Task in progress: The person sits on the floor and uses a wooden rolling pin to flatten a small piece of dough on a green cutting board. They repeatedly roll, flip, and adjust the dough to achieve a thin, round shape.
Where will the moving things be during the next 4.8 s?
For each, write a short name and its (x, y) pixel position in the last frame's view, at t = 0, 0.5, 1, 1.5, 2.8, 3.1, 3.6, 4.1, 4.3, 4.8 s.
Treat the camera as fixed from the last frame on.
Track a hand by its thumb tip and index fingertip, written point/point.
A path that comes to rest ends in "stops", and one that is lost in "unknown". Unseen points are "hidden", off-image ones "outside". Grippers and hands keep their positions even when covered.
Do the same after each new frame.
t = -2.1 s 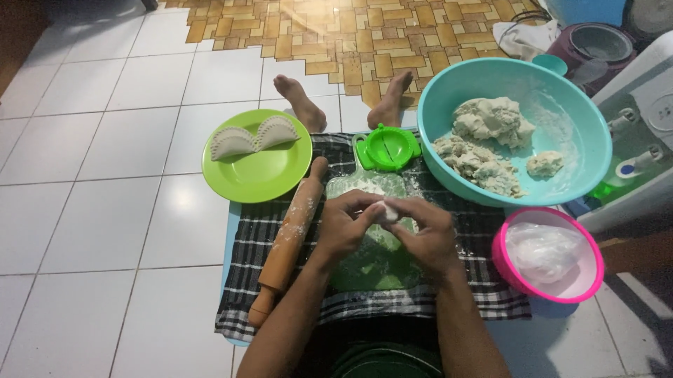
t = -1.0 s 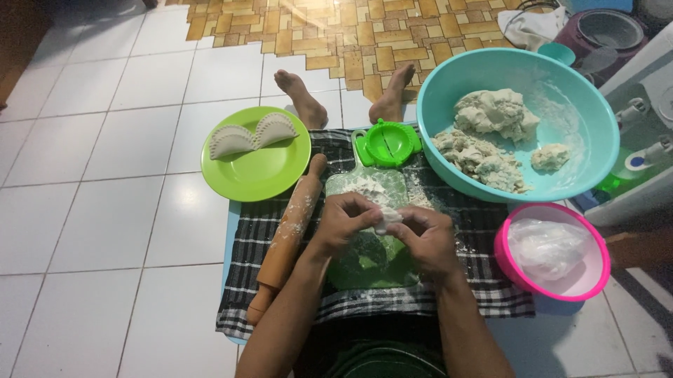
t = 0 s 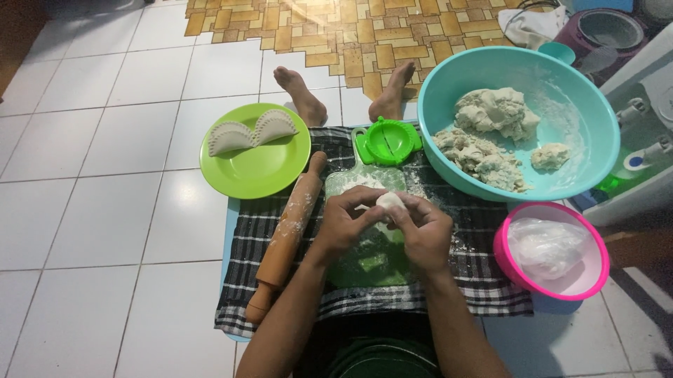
small piece of white dough: (390, 204) (386, 208) (386, 214) (382, 207) (360, 214) (386, 204) (385, 215) (389, 212) (384, 215) (390, 208)
left hand: (386, 206)/(388, 190) (376, 198)/(376, 198) (387, 203)/(382, 212) (385, 202)/(389, 203) (363, 216)/(364, 194) (383, 207)/(385, 202) (380, 206)/(383, 213) (381, 205)/(384, 210) (376, 207)/(376, 213) (386, 208)/(384, 219)
right hand: (391, 205)/(394, 194) (386, 213)/(391, 203) (387, 210)/(388, 205) (384, 212)/(390, 201) (358, 225)/(362, 209) (388, 209)/(398, 199) (386, 208)/(389, 211) (382, 212)/(383, 213) (392, 209)/(387, 214) (383, 221)/(390, 222)

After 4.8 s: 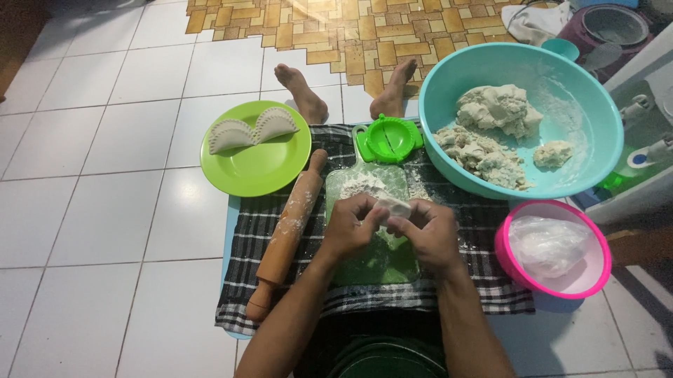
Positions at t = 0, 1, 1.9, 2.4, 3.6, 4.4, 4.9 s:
small piece of white dough: (392, 208) (351, 192) (347, 190) (347, 193) (352, 199) (378, 225) (375, 224)
left hand: (388, 208)/(386, 218) (344, 178)/(355, 189) (352, 181)/(346, 181) (353, 184)/(347, 182) (358, 190)/(355, 190) (374, 210)/(372, 218) (375, 222)/(372, 224)
right hand: (385, 220)/(392, 221) (383, 187)/(383, 175) (369, 199)/(372, 201) (369, 230)/(373, 228) (330, 295)/(355, 253) (384, 220)/(385, 229) (382, 225)/(384, 235)

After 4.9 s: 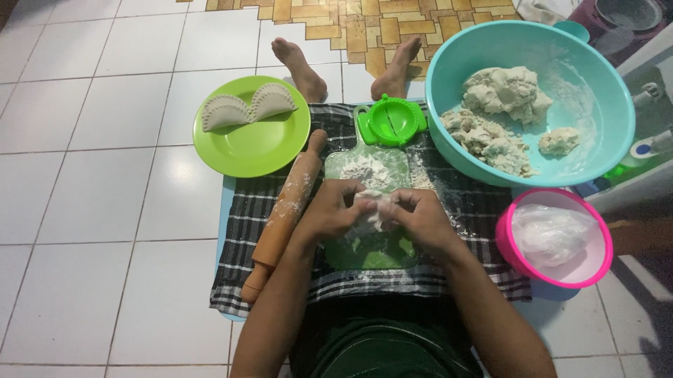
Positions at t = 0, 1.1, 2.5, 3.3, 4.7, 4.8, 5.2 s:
small piece of white dough: (374, 207) (358, 176) (365, 217) (361, 213) stops
wooden rolling pin: (287, 211) (287, 211) (287, 211) (287, 211) (314, 184) (331, 194) (351, 196)
left hand: (374, 205)/(371, 207) (362, 179)/(361, 182) (370, 196)/(365, 186) (342, 172)/(339, 175) (308, 216)/(290, 193) (329, 220)/(321, 192) (353, 213)/(345, 189)
right hand: (381, 208)/(383, 218) (358, 243)/(368, 229) (376, 182)/(379, 181) (353, 260)/(357, 222) (400, 181)/(402, 186) (398, 169)/(402, 175) (379, 165)/(383, 160)

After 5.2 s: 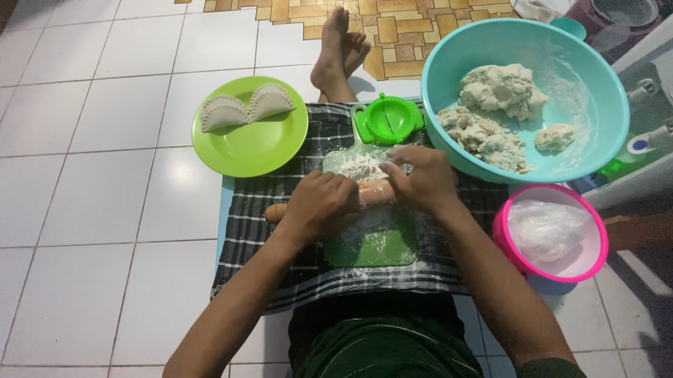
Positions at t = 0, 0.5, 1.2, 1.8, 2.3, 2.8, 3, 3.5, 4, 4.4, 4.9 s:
wooden rolling pin: (355, 196) (358, 195) (363, 204) (363, 201) (358, 189) (363, 207) (355, 184) (367, 224) (352, 186) (365, 228) (349, 185)
left hand: (357, 213)/(349, 189) (358, 190)/(349, 186) (359, 216)/(328, 185) (354, 212)/(325, 185) (351, 188)/(317, 169) (358, 229)/(324, 191) (349, 178)/(320, 159) (378, 269)/(337, 216) (346, 182)/(316, 161) (374, 274)/(333, 225) (338, 179)/(311, 155)
right hand: (383, 165)/(388, 159) (376, 182)/(374, 170) (381, 197)/(397, 160) (382, 192)/(396, 160) (373, 165)/(389, 145) (382, 194)/(390, 166) (368, 154)/(375, 126) (398, 220)/(405, 190) (366, 154)/(380, 123) (393, 232)/(403, 200) (361, 153)/(375, 123)

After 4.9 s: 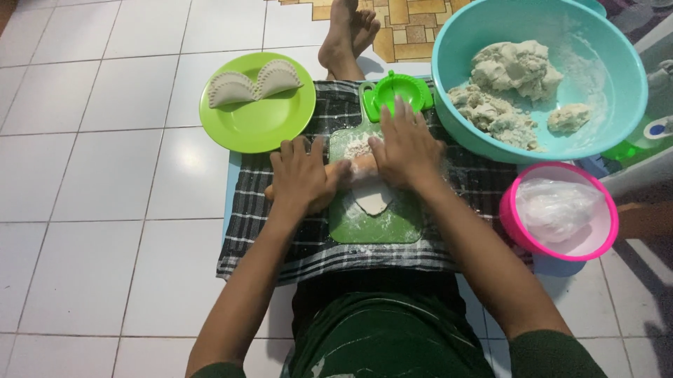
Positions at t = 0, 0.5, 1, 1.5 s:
wooden rolling pin: (355, 171) (361, 193) (364, 199) (373, 219)
left hand: (345, 165)/(317, 140) (365, 208)/(325, 168) (384, 235)/(330, 182) (358, 237)/(345, 214)
right hand: (369, 139)/(384, 108) (387, 178)/(392, 146) (392, 183)/(402, 148) (406, 207)/(409, 180)

